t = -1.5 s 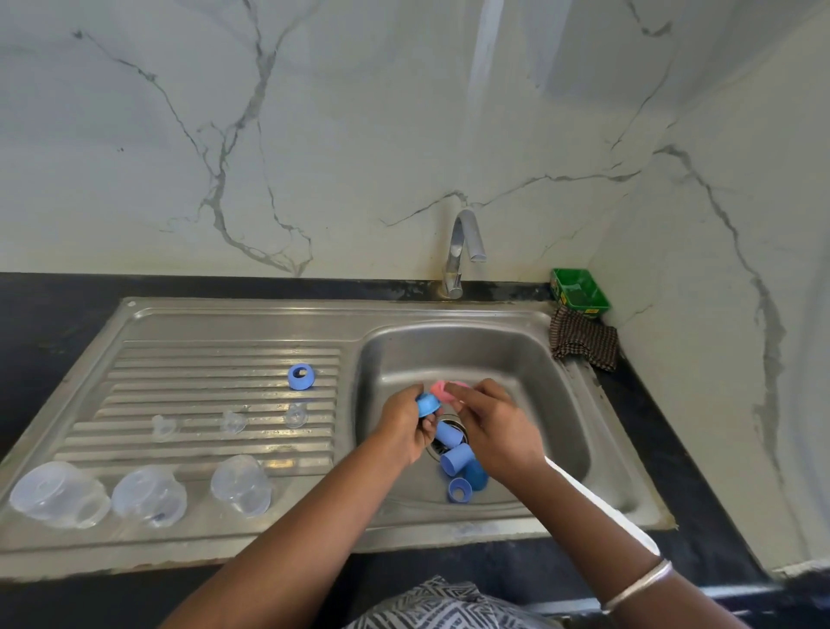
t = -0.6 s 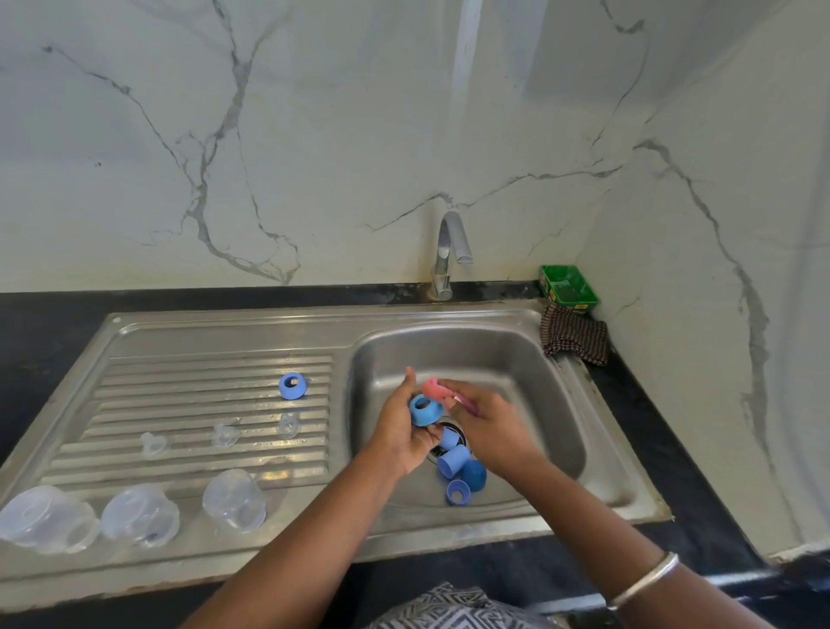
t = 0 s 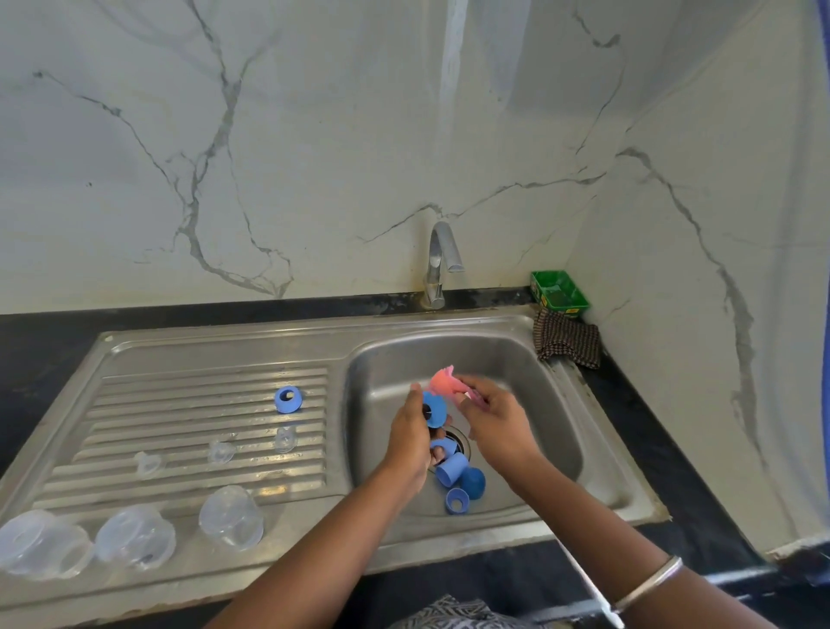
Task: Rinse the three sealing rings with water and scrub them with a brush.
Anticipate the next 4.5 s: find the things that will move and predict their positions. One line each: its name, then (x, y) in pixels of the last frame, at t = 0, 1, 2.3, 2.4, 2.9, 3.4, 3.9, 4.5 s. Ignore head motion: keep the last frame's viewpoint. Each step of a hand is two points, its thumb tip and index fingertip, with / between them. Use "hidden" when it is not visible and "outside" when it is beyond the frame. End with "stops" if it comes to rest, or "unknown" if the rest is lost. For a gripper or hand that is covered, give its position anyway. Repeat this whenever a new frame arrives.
sky-blue bottle sealing ring: (434, 410) (445, 396) (438, 397) (446, 395) (480, 382) (510, 364) (466, 348) (445, 334)
pink sponge brush with white handle: (454, 386) (562, 470) (522, 468) (527, 459) (570, 314) (603, 295) (600, 303) (600, 303)
left hand: (416, 385)/(443, 409) (434, 379)/(453, 403) (428, 388)/(444, 401) (436, 387)/(447, 402) (470, 370)/(484, 372) (504, 358)/(513, 360) (459, 349)/(472, 346) (438, 335)/(453, 331)
right hand: (461, 395)/(448, 380) (455, 429)/(449, 415) (445, 402)/(438, 415) (455, 400)/(447, 406) (547, 355)/(536, 342) (573, 350)/(571, 323) (491, 314)/(487, 305) (438, 281)/(431, 298)

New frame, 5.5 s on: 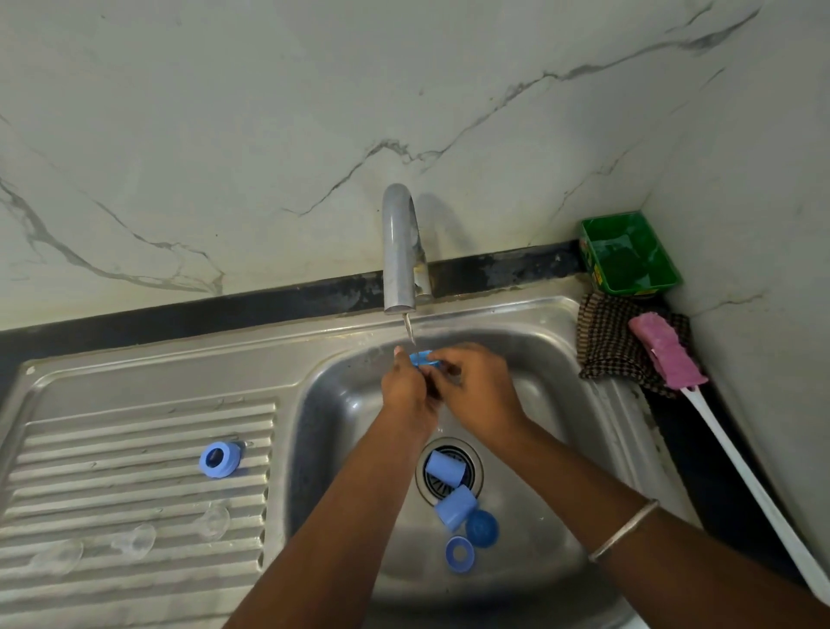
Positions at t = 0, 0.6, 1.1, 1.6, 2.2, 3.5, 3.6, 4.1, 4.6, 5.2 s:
sky-blue bottle sealing ring: (424, 359) (410, 374) (430, 368) (417, 355) (428, 405) (385, 524) (399, 546) (312, 501) (138, 487) (151, 477)
left hand: (404, 348)/(433, 358) (387, 351)/(406, 368) (417, 351)/(439, 364) (408, 350)/(426, 355) (421, 385)/(440, 386) (349, 557)/(357, 540) (335, 560)/(344, 545) (294, 558)/(299, 532) (279, 553)/(284, 534) (276, 560)/(286, 539)
right hand: (430, 370)/(427, 354) (419, 365)/(405, 370) (427, 385)/(432, 386) (405, 281)/(415, 282) (421, 278)/(423, 307) (383, 544)/(388, 495) (391, 551)/(396, 506) (298, 511)/(318, 463) (147, 493)/(139, 466) (158, 483)/(158, 460)

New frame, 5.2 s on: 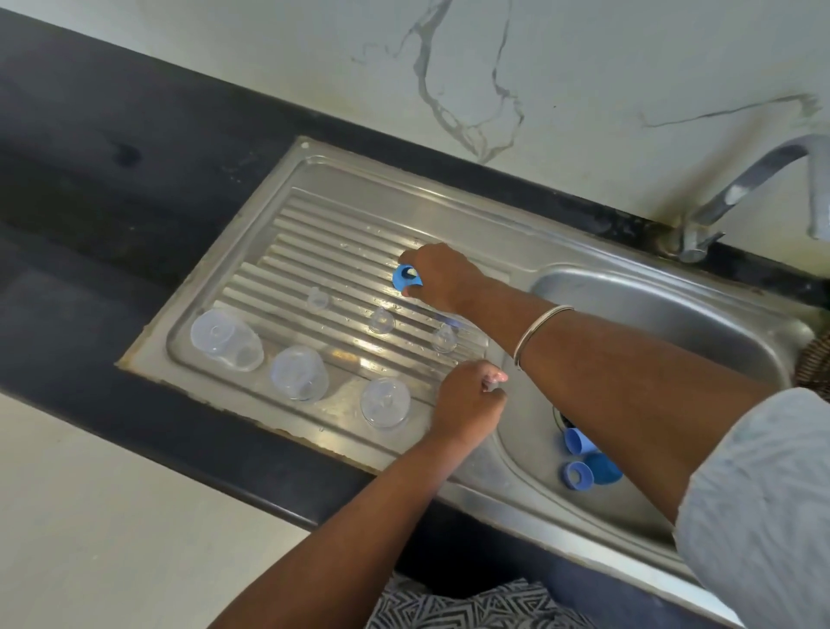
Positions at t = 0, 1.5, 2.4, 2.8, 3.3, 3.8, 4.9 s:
periwinkle bottle sealing ring: (577, 476) hidden (590, 328) (632, 295) (635, 292) (628, 304) (610, 305)
chrome tap handle: (691, 243) (691, 243) (691, 243) (702, 231) (711, 229) (722, 237) (722, 237)
left hand: (490, 391)/(501, 381) (576, 431)/(577, 430) (626, 302)/(646, 337) (684, 282)/(706, 293) (686, 272)/(706, 287) (670, 291)/(688, 298) (651, 292)/(664, 306)
right hand: (410, 285)/(407, 269) (600, 472)/(587, 475) (724, 271)/(705, 261) (720, 213)/(696, 250) (707, 217)/(699, 248) (728, 256)/(701, 264) (656, 308)/(660, 322)

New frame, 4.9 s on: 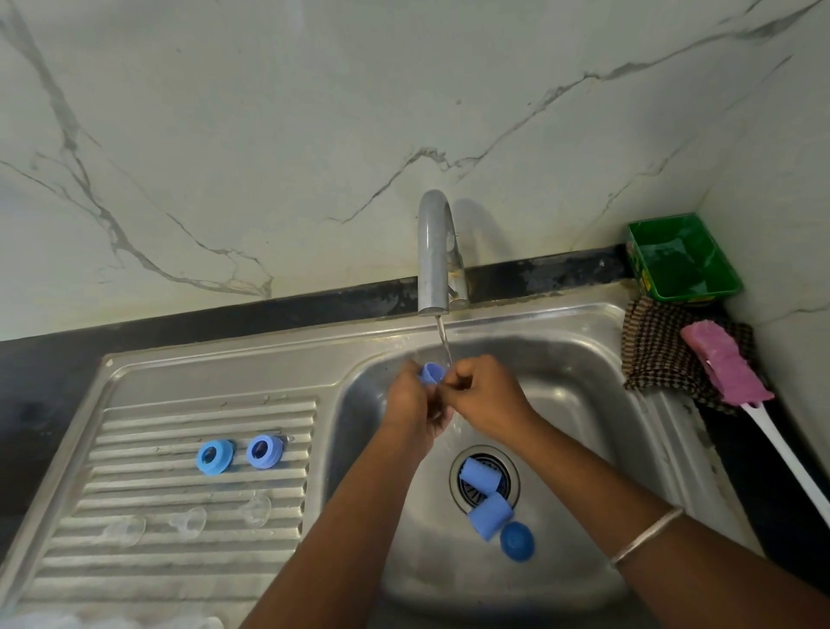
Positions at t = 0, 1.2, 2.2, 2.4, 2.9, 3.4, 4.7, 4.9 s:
periwinkle bottle sealing ring: (433, 374) (447, 374) (425, 457) (421, 507) (428, 549) (462, 562) (517, 514) (505, 523)
pink sponge brush with white handle: (765, 425) (765, 425) (765, 425) (765, 425) (765, 425) (765, 425) (688, 332) (687, 328)
left hand: (424, 367)/(439, 378) (467, 376)/(458, 370) (442, 447)/(419, 484) (444, 513)/(426, 502) (396, 544)/(400, 559) (410, 537)/(425, 527) (518, 498)/(517, 497) (510, 511)/(513, 528)
right hand: (429, 384)/(439, 397) (443, 294)/(453, 287) (446, 436)/(436, 430) (426, 543)/(417, 485) (415, 566)/(421, 564) (455, 574)/(474, 529) (705, 374)/(720, 343) (712, 390)/(721, 349)

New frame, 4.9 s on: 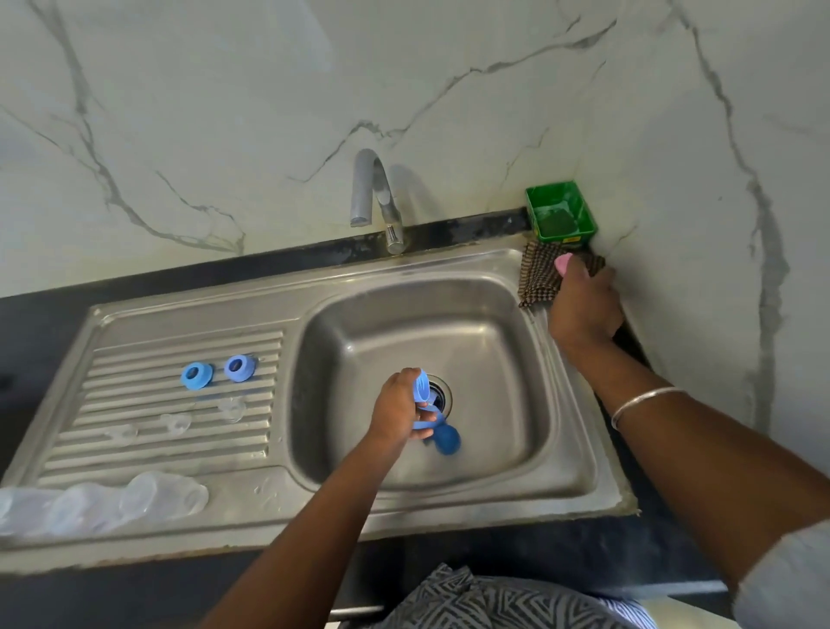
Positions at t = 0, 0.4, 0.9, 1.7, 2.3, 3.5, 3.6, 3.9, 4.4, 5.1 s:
periwinkle bottle sealing ring: (421, 386) (389, 387) (349, 402) (343, 405) (354, 410) (338, 403) (340, 403) (324, 399) (325, 407) (312, 434)
pink sponge brush with white handle: (565, 265) (548, 409) (387, 387) (493, 425) (448, 490) (370, 378) (370, 376) (367, 398) (367, 405) (451, 496)
left hand: (425, 378)/(427, 390) (386, 372)/(390, 394) (338, 381)/(359, 410) (334, 394)/(348, 412) (339, 391)/(362, 414) (332, 383)/(347, 395) (327, 393)/(343, 399) (322, 396)/(339, 393) (327, 403)/(338, 398) (327, 397)/(324, 421)
right hand: (569, 297)/(575, 269) (460, 362)/(446, 327) (363, 396)/(352, 402) (374, 424)/(354, 415) (364, 406)/(360, 419) (328, 387)/(327, 402) (343, 393)/(334, 419) (325, 412)/(319, 410) (324, 425)/(311, 420) (309, 445)/(301, 418)

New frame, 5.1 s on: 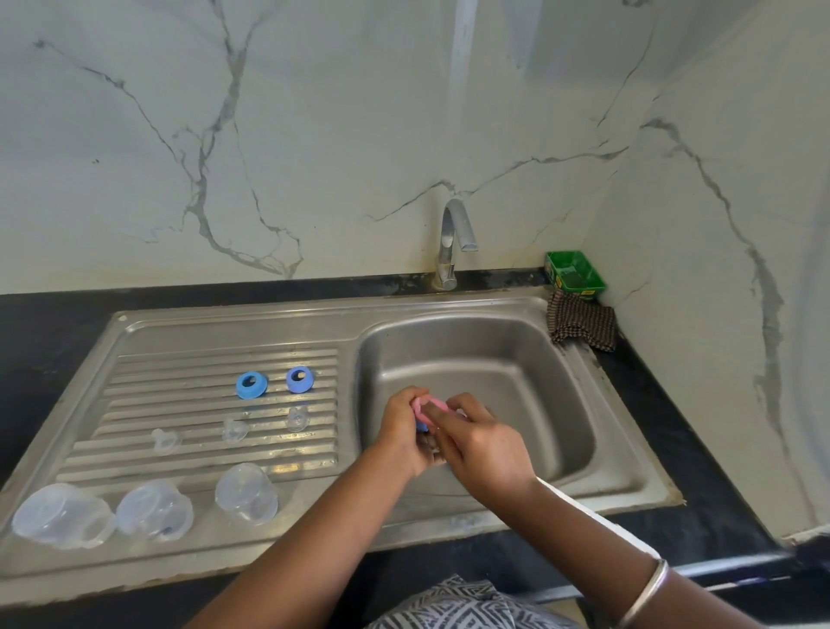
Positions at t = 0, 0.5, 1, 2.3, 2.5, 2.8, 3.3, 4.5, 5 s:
periwinkle bottle sealing ring: (421, 424) (418, 436) (423, 408) (443, 422) (437, 412) (434, 405) (469, 382) (455, 323) (454, 313)
pink sponge brush with white handle: (545, 485) (549, 475) (563, 459) (460, 401) (465, 404) (470, 420) (584, 329) (609, 322) (609, 322)
left hand: (432, 392)/(441, 409) (436, 409)/(444, 419) (424, 406)/(449, 411) (437, 402)/(456, 407) (420, 390)/(454, 400) (424, 384)/(439, 400) (468, 362)/(472, 377) (442, 313)/(462, 319) (447, 303)/(456, 309)
right hand: (434, 427)/(421, 405) (441, 448)/(422, 420) (465, 440)/(440, 428) (457, 404)/(444, 384) (457, 403)/(447, 405) (464, 419)/(465, 437) (589, 348)/(574, 326) (463, 259)/(450, 263) (442, 271)/(438, 284)

